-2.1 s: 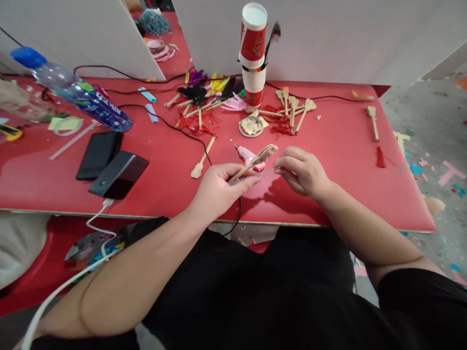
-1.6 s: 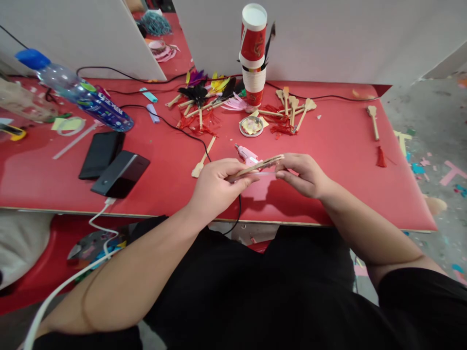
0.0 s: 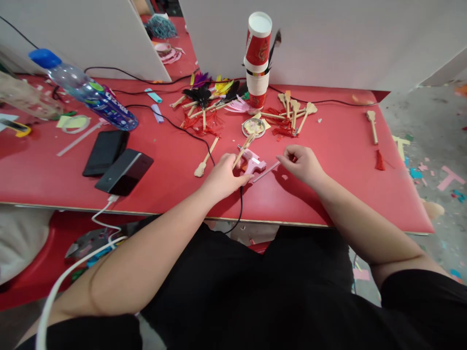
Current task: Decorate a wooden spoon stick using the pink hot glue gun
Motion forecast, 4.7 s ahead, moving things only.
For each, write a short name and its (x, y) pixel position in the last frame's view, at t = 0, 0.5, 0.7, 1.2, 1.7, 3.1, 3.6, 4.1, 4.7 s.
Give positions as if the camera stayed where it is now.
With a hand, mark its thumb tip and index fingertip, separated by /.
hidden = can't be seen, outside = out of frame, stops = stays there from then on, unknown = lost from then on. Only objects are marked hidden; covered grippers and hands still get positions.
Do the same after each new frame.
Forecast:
decorated wooden spoon stick: (244, 150) (240, 148) (249, 148) (242, 141) (248, 147) (253, 150) (256, 149) (254, 150) (250, 148)
pink hot glue gun: (254, 161) (260, 158) (273, 159) (285, 146) (294, 151) (290, 154) (299, 153) (295, 152) (300, 153)
left hand: (253, 176)/(237, 170) (258, 173)/(243, 166) (267, 179)/(249, 171) (247, 155)/(244, 171) (250, 154)/(251, 174) (259, 164)/(248, 185) (261, 163)/(249, 183) (257, 165)/(249, 186) (251, 160)/(244, 183)
right hand: (276, 158)/(290, 164) (265, 173)/(275, 179) (262, 172)/(262, 174) (277, 154)/(272, 156) (285, 160)/(281, 166) (280, 164)/(279, 161) (290, 163)/(283, 162) (285, 161)/(281, 159) (291, 163)/(288, 160)

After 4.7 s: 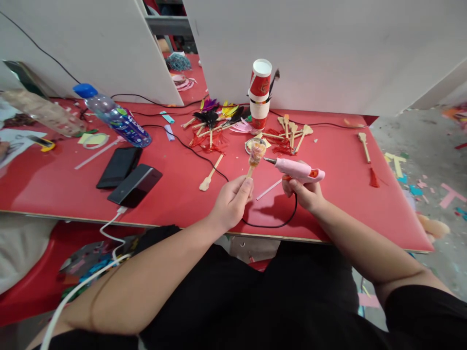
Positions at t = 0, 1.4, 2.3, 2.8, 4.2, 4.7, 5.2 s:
decorated wooden spoon stick: (252, 165) (256, 170) (258, 171) (256, 179) (248, 192) stops
pink hot glue gun: (297, 171) (296, 171) (295, 173) (294, 177) (284, 184) stops
left hand: (253, 177)/(246, 198) (255, 183)/(246, 203) (262, 185)/(252, 205) (269, 206)/(249, 209) (282, 211)/(251, 223) (277, 205)/(255, 218) (278, 206)/(254, 217)
right hand: (289, 180)/(287, 176) (291, 182)/(288, 177) (291, 183)/(287, 180) (290, 187)/(286, 185) (282, 196)/(280, 195) (280, 196)/(278, 194) (278, 196)/(276, 194)

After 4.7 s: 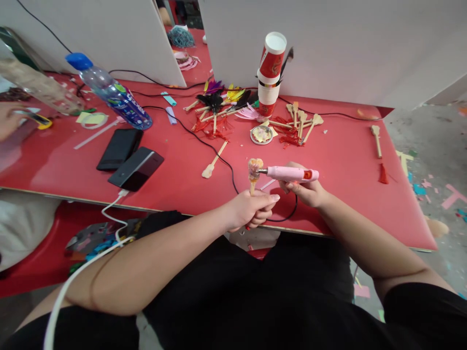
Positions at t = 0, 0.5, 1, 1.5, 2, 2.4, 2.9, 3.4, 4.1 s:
decorated wooden spoon stick: (253, 181) (253, 181) (255, 179) (246, 171) (255, 179) (257, 181) (256, 183) stops
pink hot glue gun: (290, 174) (289, 175) (287, 185) (299, 180) (300, 178) (298, 179) (295, 178) (292, 178) (292, 179)
left hand: (282, 197)/(259, 208) (283, 197)/(258, 207) (269, 207)/(249, 209) (260, 199)/(242, 201) (268, 212)/(250, 209) (270, 216)/(252, 211) (272, 215)/(254, 212) (274, 215)/(257, 211) (275, 219)/(257, 215)
right hand: (287, 187)/(284, 185) (284, 187)/(282, 185) (281, 188)/(278, 183) (288, 179)/(285, 177) (280, 182)/(287, 184) (281, 183)/(285, 187) (281, 186)/(280, 187) (275, 186)/(273, 185) (275, 186)/(274, 185)

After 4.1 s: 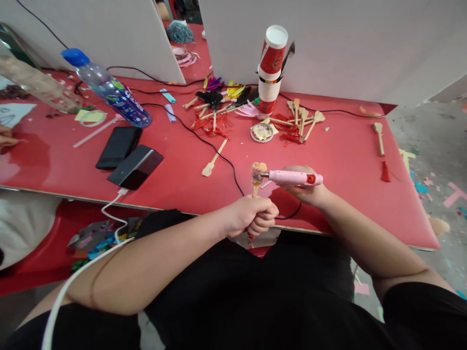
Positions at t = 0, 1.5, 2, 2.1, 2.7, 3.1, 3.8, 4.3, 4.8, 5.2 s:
decorated wooden spoon stick: (256, 185) (258, 179) (255, 171) (252, 170) (249, 167) (253, 174) (256, 175) stops
pink hot glue gun: (293, 178) (297, 180) (295, 182) (292, 183) (289, 195) (298, 178) (295, 173) (293, 172) (292, 174) (291, 175)
left hand: (276, 218)/(258, 214) (275, 207)/(257, 205) (267, 179)/(257, 194) (268, 175)/(255, 189) (263, 173)/(254, 187) (276, 193)/(262, 201) (272, 203)/(261, 201) (269, 196)/(261, 197) (269, 198)/(261, 201) (271, 197)/(262, 201)
right hand: (275, 184)/(274, 184) (280, 181)/(285, 185) (283, 185)/(284, 185) (283, 190)/(281, 186) (286, 203)/(280, 196) (285, 186)/(285, 187) (285, 186)/(271, 174) (284, 185)/(272, 173) (284, 186)/(271, 176) (282, 188)/(269, 179)

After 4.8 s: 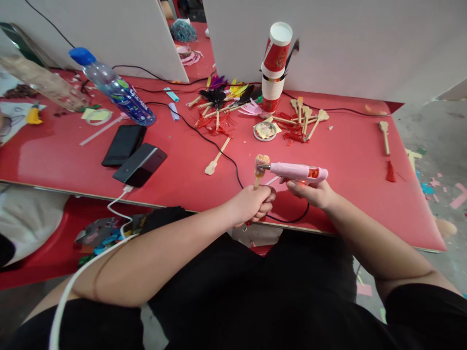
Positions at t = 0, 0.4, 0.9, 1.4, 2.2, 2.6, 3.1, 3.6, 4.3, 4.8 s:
pink hot glue gun: (295, 173) (294, 174) (295, 174) (294, 175) (293, 176) (297, 184) (302, 174) (301, 175) (299, 171) (295, 175)
right hand: (286, 185)/(273, 175) (285, 186)/(271, 177) (284, 187)/(274, 180) (284, 186)/(277, 182) (282, 190)/(274, 185) (285, 200)/(278, 194) (289, 187)/(286, 185) (290, 189)/(281, 185) (291, 183)/(280, 185) (288, 188)/(277, 186)

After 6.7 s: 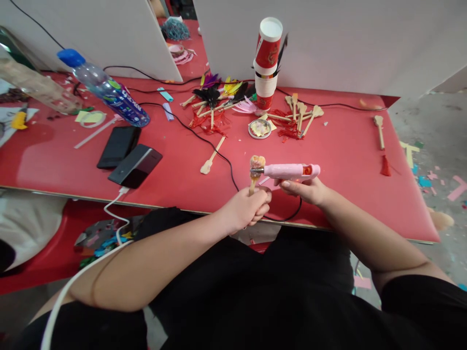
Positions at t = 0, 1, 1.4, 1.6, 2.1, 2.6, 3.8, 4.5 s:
pink hot glue gun: (288, 172) (296, 178) (295, 168) (296, 170) (297, 175) (302, 177) (299, 177) (295, 178)
left hand: (268, 201)/(262, 202) (272, 203)/(263, 202) (271, 198)/(262, 200) (271, 194)/(262, 200) (288, 204)/(257, 208) (288, 211)/(256, 212) (290, 214)/(255, 214) (287, 215)/(254, 218)
right hand: (280, 186)/(266, 177) (284, 185)/(282, 184) (284, 182)/(276, 172) (280, 184)/(277, 179) (279, 186)/(280, 187) (282, 181)/(285, 184) (276, 183)/(291, 184) (273, 184)/(287, 189)

